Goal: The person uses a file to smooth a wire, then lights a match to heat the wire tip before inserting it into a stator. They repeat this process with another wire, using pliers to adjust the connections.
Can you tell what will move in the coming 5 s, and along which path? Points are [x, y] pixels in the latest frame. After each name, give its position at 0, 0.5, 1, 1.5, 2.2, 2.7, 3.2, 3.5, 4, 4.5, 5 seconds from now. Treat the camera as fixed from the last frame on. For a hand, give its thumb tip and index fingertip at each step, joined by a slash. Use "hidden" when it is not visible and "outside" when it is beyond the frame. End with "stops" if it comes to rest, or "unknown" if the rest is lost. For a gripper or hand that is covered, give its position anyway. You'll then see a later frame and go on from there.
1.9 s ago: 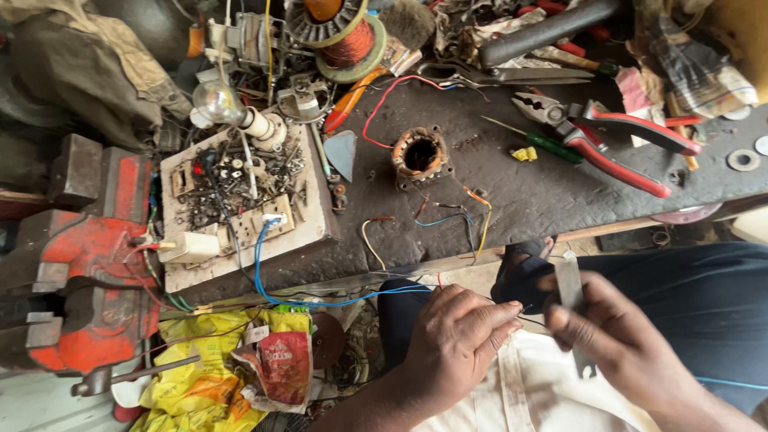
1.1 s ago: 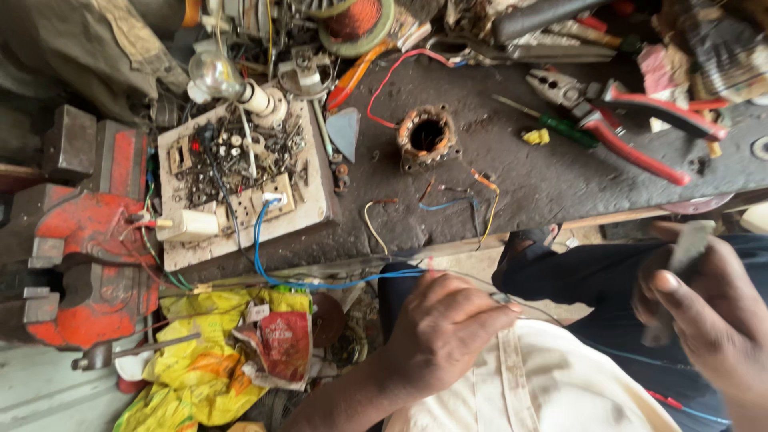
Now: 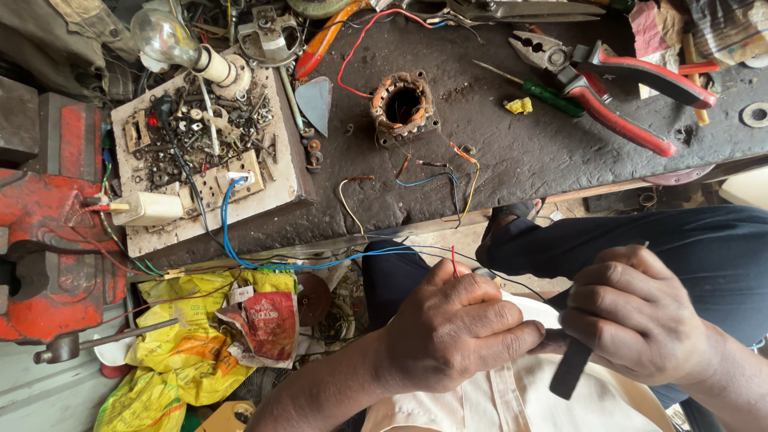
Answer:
flat metal file blade: [574, 362] [596, 325] [558, 342] [564, 360] [564, 362] [592, 264] [553, 256] [532, 254] [583, 256] [550, 282] [649, 263]
blue and black lead wire with red tip: [454, 258] [438, 258] [439, 269] [444, 266] [445, 268] [430, 259] [431, 257] [434, 259] [435, 248] [436, 251] [429, 247]
left hand: [522, 350]/[538, 335] [511, 346]/[538, 324] [530, 342]/[546, 322] [521, 338]/[547, 326] [517, 342]/[545, 326] [513, 295]/[515, 258] [505, 291]/[516, 266] [511, 297]/[524, 271] [534, 310]/[540, 283] [526, 320]/[548, 291] [501, 310]/[522, 293]
right hand: [563, 343]/[566, 317] [543, 365]/[569, 322] [529, 356]/[548, 327] [547, 338]/[561, 312] [552, 342]/[565, 319] [593, 288]/[589, 238] [550, 280]/[546, 247] [548, 280]/[544, 247] [588, 284]/[580, 242] [554, 306]/[537, 266] [612, 290]/[632, 249]

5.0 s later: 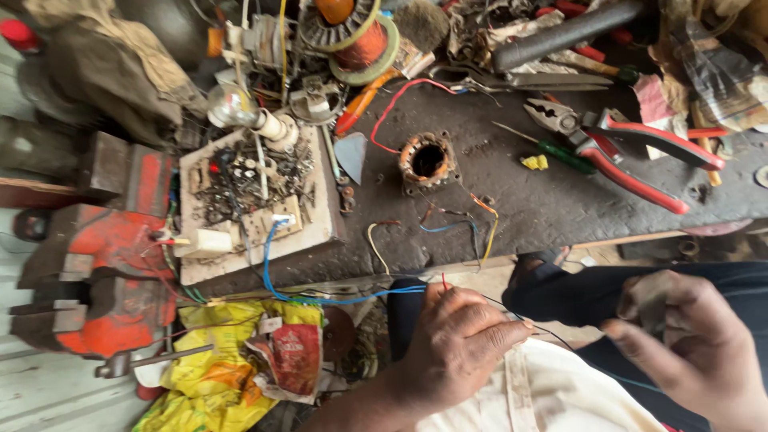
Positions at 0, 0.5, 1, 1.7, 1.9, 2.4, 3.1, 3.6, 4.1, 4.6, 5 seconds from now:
flat metal file blade: [652, 306] [559, 383] [576, 378] [623, 287] [574, 297] [523, 298] [522, 218] [522, 167] [525, 170] [528, 173] [532, 151]
blue and black lead wire with red tip: [443, 283] [472, 286] [458, 283] [448, 287] [453, 290] [462, 295] [374, 278] stops
left hand: [508, 345]/[528, 330] [520, 369]/[535, 358] [522, 361]/[538, 351] [525, 319]/[528, 309] [523, 317]/[529, 300] [535, 327]/[540, 316] [353, 185]/[348, 175] [376, 174]/[369, 149] outside outside [453, 30]/[450, 28]
right hand: [617, 330]/[635, 291] [552, 376]/[557, 346] [554, 365]/[563, 331] [603, 301]/[618, 263] [587, 321]/[581, 279] [565, 329]/[549, 288] [547, 212]/[522, 165] [535, 190]/[525, 163] [534, 182]/[536, 170] [533, 182]/[536, 172] [534, 163]/[542, 148]

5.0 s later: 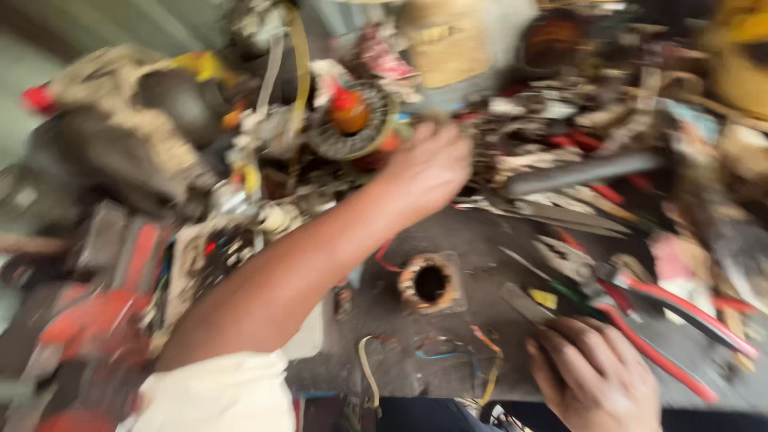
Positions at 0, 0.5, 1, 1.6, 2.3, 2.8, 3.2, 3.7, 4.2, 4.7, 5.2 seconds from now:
flat metal file blade: [528, 305] [518, 295] [527, 311] [541, 328] stops
blue matchbox: hidden hidden [452, 168] outside outside outside outside outside [358, 370] [388, 319] [401, 318]
left hand: [453, 179]/[450, 175] [419, 168]/[425, 159] [442, 193]/[455, 143] outside outside outside outside outside [382, 373]/[370, 354] [410, 330]/[409, 312] [419, 332]/[422, 321]
right hand: [533, 341]/[542, 331] [532, 340]/[543, 326] [539, 356]/[545, 340] outside outside outside outside outside outside outside outside

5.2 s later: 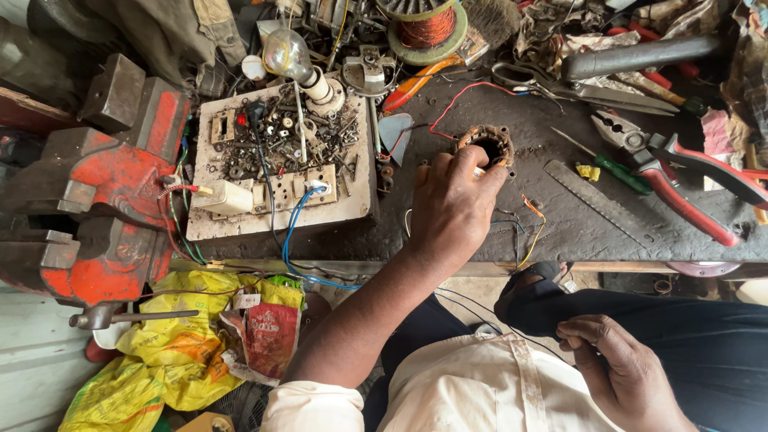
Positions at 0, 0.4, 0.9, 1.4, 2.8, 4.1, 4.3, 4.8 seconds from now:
blue matchbox: [479, 173] [481, 174] [474, 195] [457, 207] [543, 345] [562, 345] [557, 344] [466, 312]
matchstick: [565, 342] [562, 338] [561, 339] [568, 334] [616, 346] [623, 386] [609, 420] [594, 295]
left hand: [494, 188]/[503, 174] [501, 182]/[508, 166] [499, 205]/[499, 193] [490, 213]/[489, 205] [565, 406]/[554, 321] [563, 366]/[552, 346] [566, 362]/[547, 344] [476, 320]/[451, 307]
right hand: [576, 345]/[566, 328] [572, 342]/[563, 325] [566, 347]/[562, 328] [575, 345]/[572, 329] [619, 359]/[627, 330] [634, 405]/[649, 397] outside/[619, 407] [617, 307]/[627, 298]

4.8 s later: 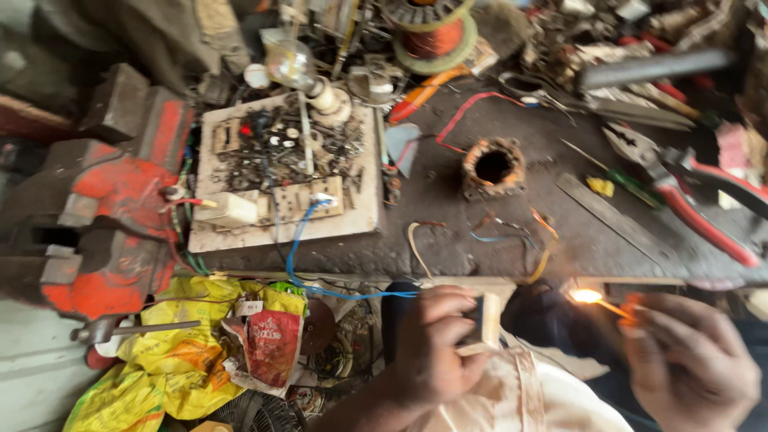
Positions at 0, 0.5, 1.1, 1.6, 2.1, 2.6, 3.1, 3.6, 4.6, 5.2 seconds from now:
blue matchbox: [481, 324] [458, 253] [479, 247] [451, 241] [392, 246] [388, 239] stops
matchstick: [610, 307] [698, 272] [605, 233] [569, 227] [551, 217] [527, 218] [525, 218] [530, 229] [525, 228] [520, 234]
left hand: [490, 331]/[467, 320] [454, 264]/[437, 237] [472, 229]/[472, 225] [449, 247]/[440, 220] [405, 249]/[381, 236] [402, 232]/[378, 224] [403, 241]/[379, 229] [403, 237]/[381, 226] stops
right hand: [634, 320]/[645, 312] [727, 288]/[719, 284] [630, 234]/[624, 237] [591, 236]/[592, 225] [570, 228]/[569, 214] [544, 223]/[546, 212] [540, 223]/[541, 213] [546, 232]/[547, 223] [544, 237]/[544, 221] [542, 243]/[540, 228]

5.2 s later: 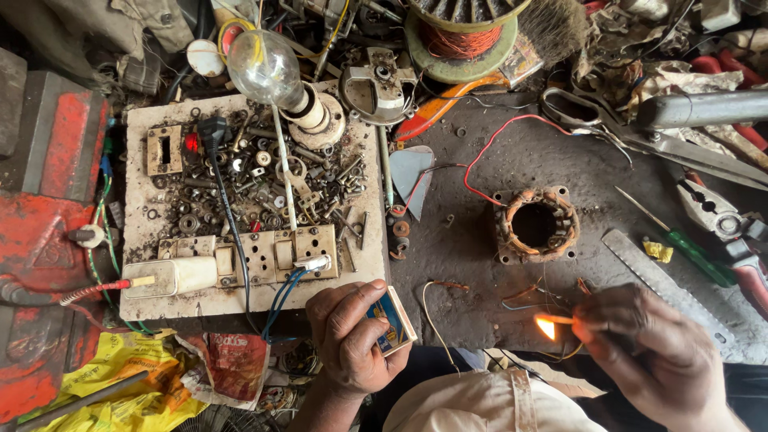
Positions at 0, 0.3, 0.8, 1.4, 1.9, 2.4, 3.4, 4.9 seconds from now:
flat metal file blade: [660, 283] [660, 283] [660, 283] [660, 283] [660, 283] [707, 341] [674, 337] [590, 299]
blue matchbox: [391, 320] [391, 320] [408, 307] [405, 316] [402, 325] [478, 201] [458, 188] [458, 188]
matchstick: [557, 319] [554, 290] [590, 331] hidden hidden hidden hidden hidden
left hand: [409, 322]/[381, 318] [408, 321]/[379, 320] [425, 307]/[397, 305] [456, 285]/[442, 289] [437, 348]/[425, 357] [481, 243]/[482, 216] [557, 302]/[589, 289] [575, 295]/[590, 293]
right hand: [584, 335]/[586, 321] [575, 304]/[581, 293] [615, 346]/[616, 335] outside outside [737, 365]/[758, 331] [667, 332]/[693, 297] [585, 302]/[620, 293]

